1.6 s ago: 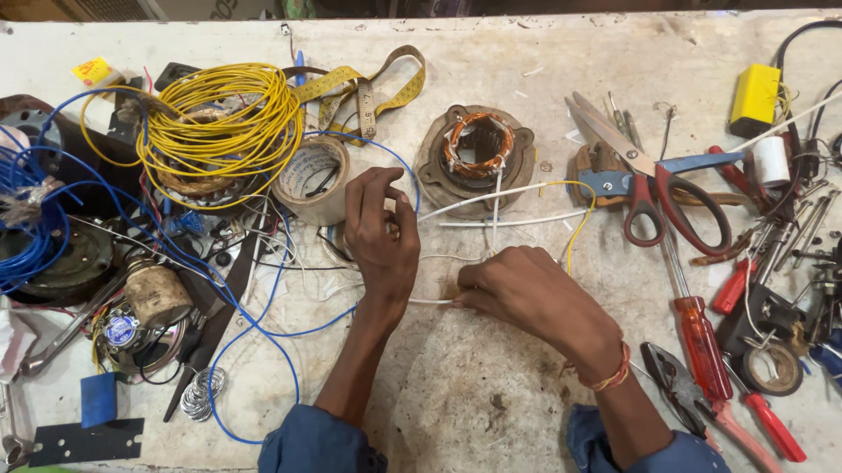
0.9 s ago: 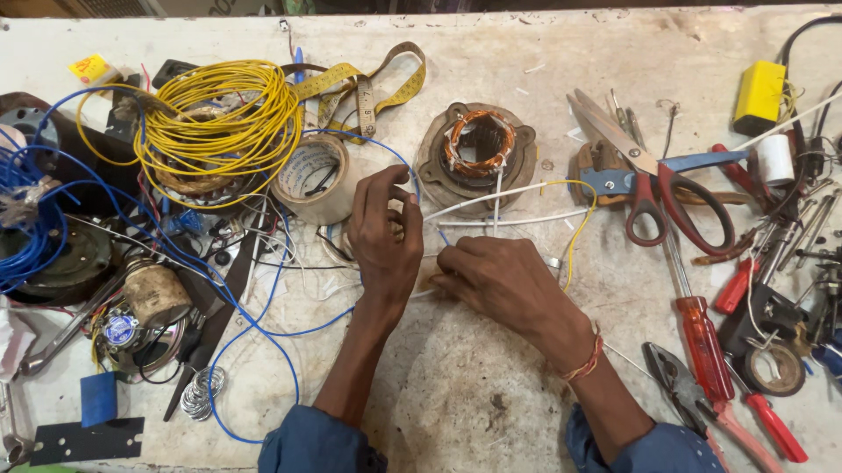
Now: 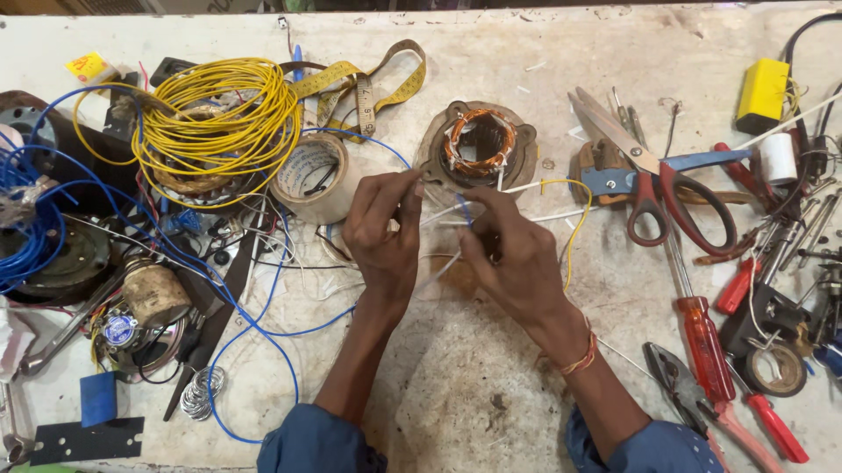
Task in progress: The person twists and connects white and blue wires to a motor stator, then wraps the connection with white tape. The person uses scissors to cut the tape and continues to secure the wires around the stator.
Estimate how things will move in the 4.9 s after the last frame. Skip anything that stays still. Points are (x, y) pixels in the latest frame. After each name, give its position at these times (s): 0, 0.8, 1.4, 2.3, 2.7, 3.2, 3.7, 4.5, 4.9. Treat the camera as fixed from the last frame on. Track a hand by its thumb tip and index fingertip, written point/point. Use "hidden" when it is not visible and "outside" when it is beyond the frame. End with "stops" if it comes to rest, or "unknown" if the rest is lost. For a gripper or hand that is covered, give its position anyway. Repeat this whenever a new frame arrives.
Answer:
short blue wire with white sleeve: (451, 260) (439, 268) (439, 277) (438, 290) (438, 290) (435, 295) (436, 295) (444, 290) (448, 292)
left hand: (419, 185)/(416, 171) (428, 196)/(424, 186) (431, 203)/(430, 192) (423, 180)/(425, 174) (422, 180)/(424, 176) (432, 188)/(430, 176) (435, 189)/(438, 182) (432, 182)/(429, 169) (442, 202)/(440, 193)
right hand: (463, 231)/(472, 194) (455, 189)/(453, 167) (453, 203)/(447, 180) (448, 194)/(450, 184) (452, 195)/(446, 181) (445, 198)/(447, 187) (448, 197)/(448, 184) (457, 198)/(448, 185) (455, 192)/(455, 180)

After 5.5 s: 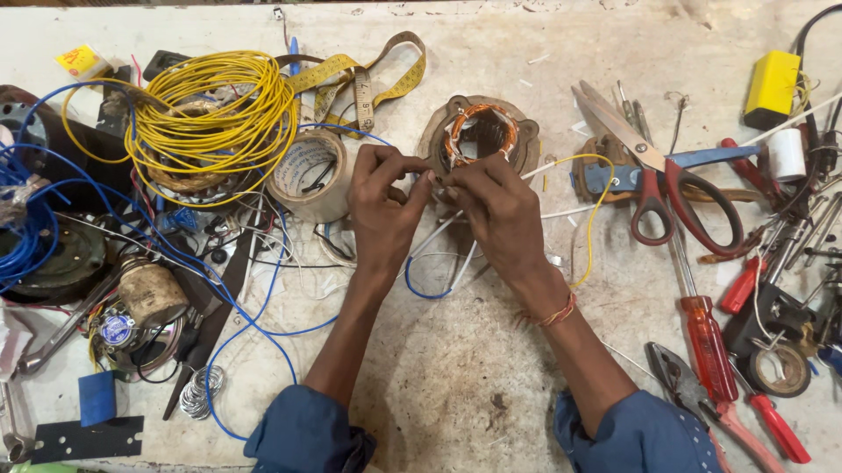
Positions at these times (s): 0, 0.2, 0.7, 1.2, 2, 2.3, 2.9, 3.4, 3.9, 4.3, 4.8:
left hand: (430, 175)/(428, 165) (444, 195)/(440, 182) (432, 174)/(428, 166) (437, 194)/(435, 184) (433, 184)/(427, 174) (441, 192)/(436, 178) (433, 187)/(426, 178) (438, 189)/(430, 180) (445, 200)/(437, 189) (409, 186)/(397, 160) (433, 204)/(437, 185)

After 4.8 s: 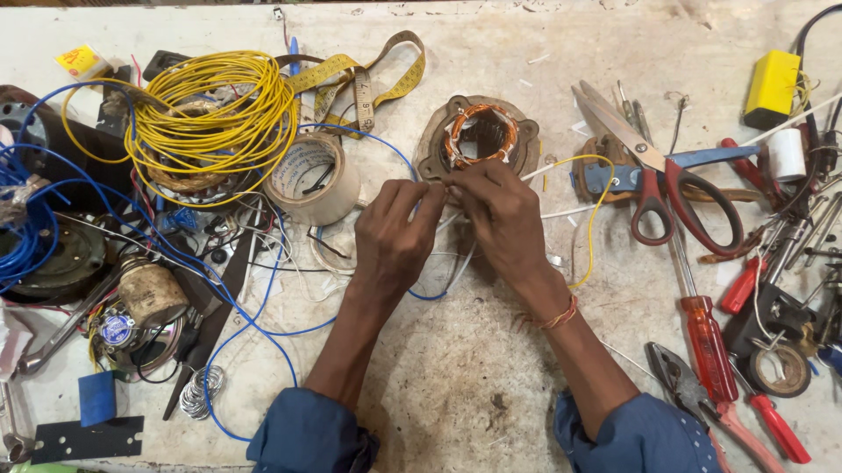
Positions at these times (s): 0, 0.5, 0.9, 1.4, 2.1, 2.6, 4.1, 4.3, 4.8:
left hand: (433, 204)/(437, 185) (434, 187)/(430, 184) (429, 202)/(440, 183) (440, 192)/(443, 199) (431, 184)/(435, 195) (433, 200)/(441, 184) (448, 188)/(439, 183) stops

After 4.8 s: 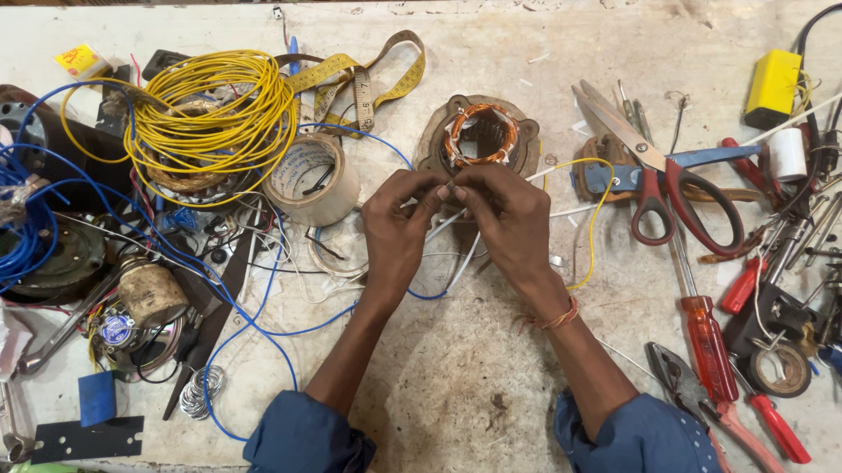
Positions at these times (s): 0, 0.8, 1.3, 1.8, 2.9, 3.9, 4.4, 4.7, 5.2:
short blue wire with white sleeve: (447, 289) (443, 290) (454, 302) (441, 302) (457, 289) (474, 273) (484, 263) (486, 263) (491, 260)
left hand: (447, 190)/(443, 179) (426, 174)/(443, 179) (436, 181)/(452, 184) (418, 171)/(437, 184) (472, 254)/(460, 250) (464, 310)/(454, 293) (459, 300)/(469, 279) (463, 304)/(475, 266) (485, 294)/(482, 281)
right hand: (458, 188)/(460, 179) (465, 191)/(465, 177) (462, 189)/(473, 187) (438, 222)/(454, 190) (470, 204)/(475, 198) (475, 200)/(479, 171) (477, 184)/(482, 161) (477, 181)/(483, 163) (470, 177)/(476, 163)

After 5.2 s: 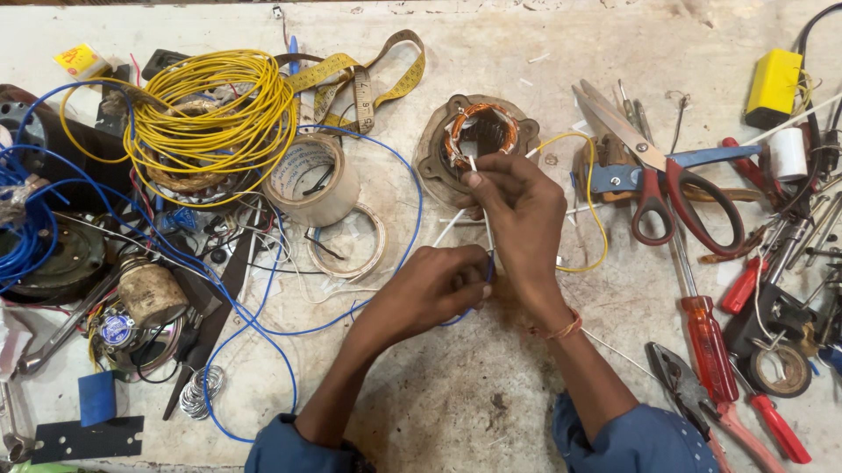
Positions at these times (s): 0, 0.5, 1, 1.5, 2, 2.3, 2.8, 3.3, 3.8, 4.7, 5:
short blue wire with white sleeve: (491, 260) (483, 256) (501, 252) (502, 252) (484, 275) (471, 286) (443, 256) (460, 250) (475, 247) (447, 293) (450, 294)
short yellow wire with white sleeve: (543, 145) (543, 145) (539, 146) (525, 116) (552, 152) (598, 183) (581, 236) (563, 256) (459, 309) (425, 289) (424, 289)
left hand: (485, 294)/(482, 281) (452, 226)/(444, 200) (449, 214)/(449, 208) (441, 196)/(442, 189) (435, 194)/(437, 186) (434, 180)/(436, 178) (447, 177)/(447, 167) (448, 169)/(465, 166) (453, 164)/(464, 162) (453, 173)/(436, 162) (445, 171)/(434, 167)
right hand: (470, 177)/(476, 163) (469, 200)/(470, 181) (476, 198)/(474, 177) (479, 199)/(474, 167) (481, 190)/(481, 159) (486, 185)/(479, 163) (475, 187)/(468, 162) (474, 184)/(469, 158) (468, 194)/(462, 167) (464, 209)/(460, 183) (463, 207)/(463, 187)

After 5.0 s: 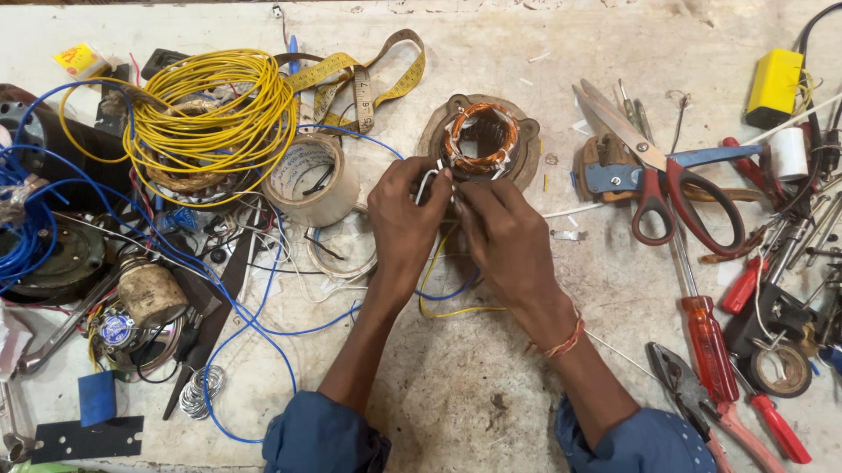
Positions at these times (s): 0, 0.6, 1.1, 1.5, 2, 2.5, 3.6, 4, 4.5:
motor stator with copper windings: (480, 141) (480, 141) (480, 141) (483, 139) (470, 143) (430, 167) (459, 191) stops
large roll of white tape: (479, 156) (479, 156) (479, 156) (479, 156) (500, 177) (553, 120) (479, 112) (474, 82) (476, 90)
short blue wire with white sleeve: (450, 294) (450, 292) (343, 282) stops
short yellow wire with white sleeve: (424, 289) (426, 279) (507, 263) stops
left hand: (445, 171)/(434, 167) (449, 176)/(434, 168) (470, 184)/(439, 132) (521, 197)/(491, 149) (499, 174)/(478, 150) (463, 204)/(440, 177) (529, 186)/(504, 122) (493, 181)/(488, 126) (462, 172)/(485, 131)
right hand: (463, 207)/(463, 187) (467, 208)/(465, 188) (531, 178)/(552, 141) (528, 197)/(525, 137) (489, 223)/(547, 125) (538, 171)/(563, 145) (514, 189)/(519, 146) (550, 160)/(548, 113) (512, 151)/(558, 78)

